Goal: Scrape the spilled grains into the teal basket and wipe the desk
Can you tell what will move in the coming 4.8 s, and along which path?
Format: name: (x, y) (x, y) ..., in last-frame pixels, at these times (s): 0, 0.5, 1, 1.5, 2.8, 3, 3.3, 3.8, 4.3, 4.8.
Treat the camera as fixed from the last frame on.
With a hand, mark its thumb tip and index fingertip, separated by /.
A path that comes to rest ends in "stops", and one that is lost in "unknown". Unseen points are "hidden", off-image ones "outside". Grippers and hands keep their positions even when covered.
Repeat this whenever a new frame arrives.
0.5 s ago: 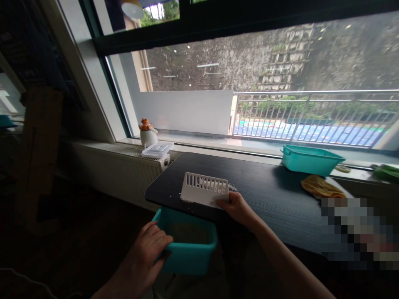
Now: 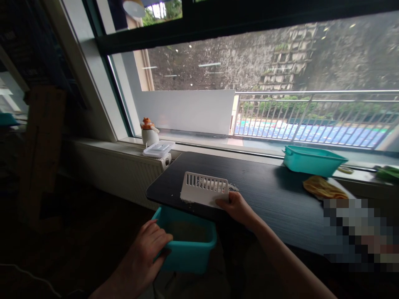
teal plastic basket: (185, 240) (184, 241) (184, 240) (182, 238) (177, 235) (178, 237) (178, 236) (177, 235) (178, 237) (196, 243)
white slotted plastic scraper: (205, 189) (211, 193) (210, 191) (210, 183) (207, 199) (205, 199) (200, 199) (197, 192) (199, 197) (229, 180)
left hand: (163, 246)/(174, 244) (163, 245)/(173, 244) (163, 245)/(173, 244) (161, 244)/(171, 241) (160, 244)/(167, 241) (159, 244)/(168, 241) (158, 243)/(168, 241) (157, 243)/(166, 242) (158, 244)/(167, 242) (175, 248)/(186, 248)
right hand: (216, 201)/(212, 200) (221, 206)/(218, 205) (219, 204)/(217, 203) (220, 194)/(217, 194) (218, 213)/(215, 213) (217, 212)/(213, 211) (212, 211)/(208, 210) (210, 204)/(207, 204) (213, 206)/(211, 209) (238, 190)/(236, 190)

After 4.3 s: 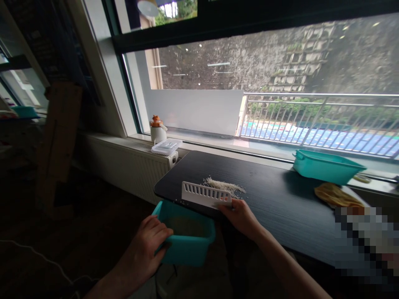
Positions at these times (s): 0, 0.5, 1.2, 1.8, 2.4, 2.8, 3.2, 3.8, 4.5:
teal plastic basket: (185, 233) (204, 241) (208, 244) (218, 249) (216, 250) (215, 249) (212, 248) (208, 244) (183, 234)
white slotted plastic scraper: (206, 196) (236, 181) (226, 192) (240, 200) (231, 206) (232, 203) (227, 199) (226, 203) (195, 201)
spilled white grains: (223, 185) (223, 187) (213, 198) (210, 196) (204, 191) (203, 190) (200, 192) (203, 186) (210, 183)
left hand: (166, 239)/(175, 237) (182, 244)/(193, 244) (188, 246)/(198, 246) (197, 249)/(207, 251) (193, 251)/(204, 253) (192, 251)/(203, 252) (190, 249)/(201, 250) (187, 247)/(197, 249) (164, 240)/(172, 238)
right hand: (220, 206)/(218, 209) (246, 192)/(243, 191) (238, 204)/(234, 203) (253, 211)/(248, 208) (246, 218)/(239, 215) (246, 217)/(239, 214) (240, 214)/(235, 214) (238, 217)/(233, 218) (211, 211)/(208, 217)

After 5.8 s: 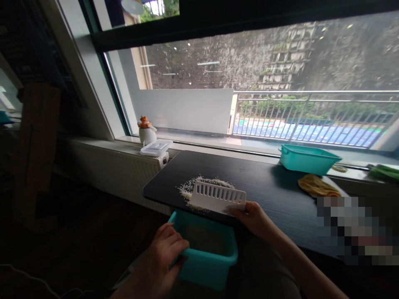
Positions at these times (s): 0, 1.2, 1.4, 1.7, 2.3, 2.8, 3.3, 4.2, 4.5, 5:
teal plastic basket: (203, 248) (196, 246) (195, 245) (195, 244) (193, 243) (193, 243) (193, 243) (193, 244) (197, 246) (205, 249)
white slotted plastic scraper: (218, 198) (212, 201) (214, 193) (211, 193) (206, 193) (205, 198) (208, 195) (206, 199) (220, 195) (224, 196)
spilled white grains: (189, 191) (188, 186) (186, 194) (185, 194) (182, 193) (203, 181) (183, 190) (204, 181) (189, 194) (192, 193)
left hand: (181, 252)/(191, 252) (174, 252)/(185, 251) (174, 249)/(184, 250) (173, 249)/(184, 249) (170, 249)/(181, 249) (172, 249)/(182, 249) (172, 248)/(183, 248) (173, 248)/(183, 248) (176, 251)/(187, 250) (182, 253)/(194, 252)
right hand: (231, 210)/(227, 210) (224, 213)/(220, 212) (225, 207)/(222, 208) (222, 207)/(219, 206) (217, 205)/(214, 205) (216, 210)/(213, 210) (219, 210)/(216, 209) (217, 212)/(213, 211) (231, 207)/(228, 208) (236, 208)/(232, 207)

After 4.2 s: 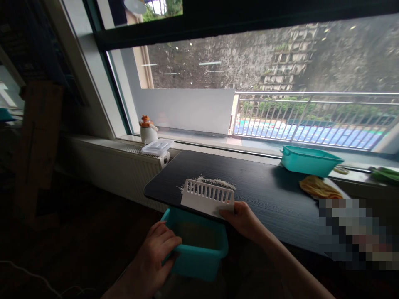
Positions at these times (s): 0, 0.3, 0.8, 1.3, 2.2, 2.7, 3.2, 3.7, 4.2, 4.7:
teal plastic basket: (194, 243) (198, 246) (206, 249) (206, 248) (207, 248) (214, 253) (211, 250) (200, 247) stops
white slotted plastic scraper: (208, 199) (221, 195) (225, 196) (223, 199) (254, 200) (260, 216) (223, 192) (223, 196) (227, 204) (227, 206)
spilled white grains: (206, 181) (190, 193) (193, 193) (192, 192) (200, 193) (200, 193) (194, 192) stops
left hand: (174, 248)/(184, 247) (177, 250)/(188, 250) (183, 252)/(195, 252) (182, 253)/(194, 252) (185, 252)/(196, 253) (192, 257)/(202, 259) (185, 254)/(199, 256) (178, 252)/(189, 251) stops
right hand: (218, 212)/(214, 211) (232, 207)/(229, 208) (237, 208)/(233, 208) (236, 210)/(232, 211) (266, 214)/(262, 211) (274, 229)/(267, 224) (236, 204)/(231, 204) (235, 208)/(233, 210) (240, 215)/(235, 215) (239, 218)/(233, 217)

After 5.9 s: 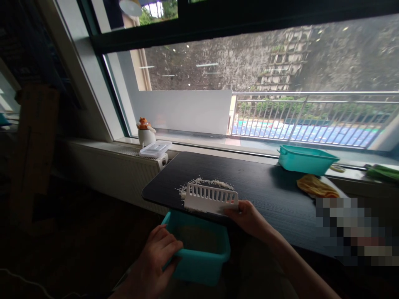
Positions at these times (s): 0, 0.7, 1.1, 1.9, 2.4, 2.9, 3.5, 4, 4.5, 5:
teal plastic basket: (195, 247) (194, 246) (193, 245) (193, 245) (193, 245) (193, 245) (203, 250) (212, 265) (208, 263) (207, 263)
white slotted plastic scraper: (211, 199) (210, 200) (209, 201) (212, 202) (210, 203) (209, 199) (236, 193) (244, 207) (240, 208) (242, 202)
spilled white grains: (189, 184) (188, 184) (193, 183) (189, 186) (194, 184) (197, 181) (196, 197) stops
left hand: (174, 252)/(185, 251) (172, 251)/(183, 251) (173, 251)/(183, 250) (173, 251)/(183, 250) (174, 251)/(183, 249) (174, 251)/(183, 249) (184, 258)/(196, 256) (195, 271)/(204, 269) (191, 269)/(199, 266) (189, 267)/(198, 266)
right hand: (223, 211)/(220, 210) (221, 213)/(217, 213) (221, 213)/(216, 213) (224, 213)/(220, 214) (223, 214)/(220, 217) (220, 213)/(218, 213) (247, 208)/(243, 202) (258, 222)/(252, 215) (255, 223)/(250, 215) (255, 217)/(251, 209)

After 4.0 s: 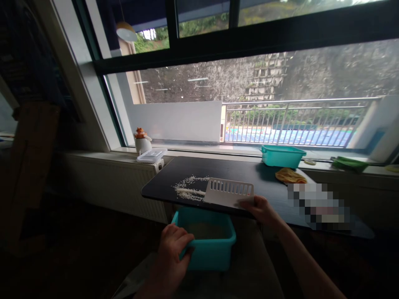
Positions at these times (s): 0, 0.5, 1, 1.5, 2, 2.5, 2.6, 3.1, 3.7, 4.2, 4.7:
teal plastic basket: (203, 238) (200, 237) (199, 237) (195, 235) (194, 234) (193, 234) stops
white slotted plastic scraper: (229, 194) (226, 195) (228, 190) (225, 182) (209, 183) (214, 187) (214, 188) (211, 192) (211, 192) (213, 190) (213, 188)
spilled white grains: (190, 190) (190, 190) (190, 190) (190, 190) (185, 191) stops
left hand: (190, 244)/(197, 242) (186, 242)/(193, 239) (184, 241)/(192, 240) (182, 241)/(189, 238) (179, 241)/(187, 237) stops
right hand: (239, 203)/(236, 200) (237, 204)/(235, 200) (238, 200)/(236, 196) (234, 193)/(233, 190) (216, 193)/(216, 189) (223, 197)/(221, 193) (222, 197)/(221, 193) (223, 200)/(221, 198) (223, 200)/(220, 196) stops

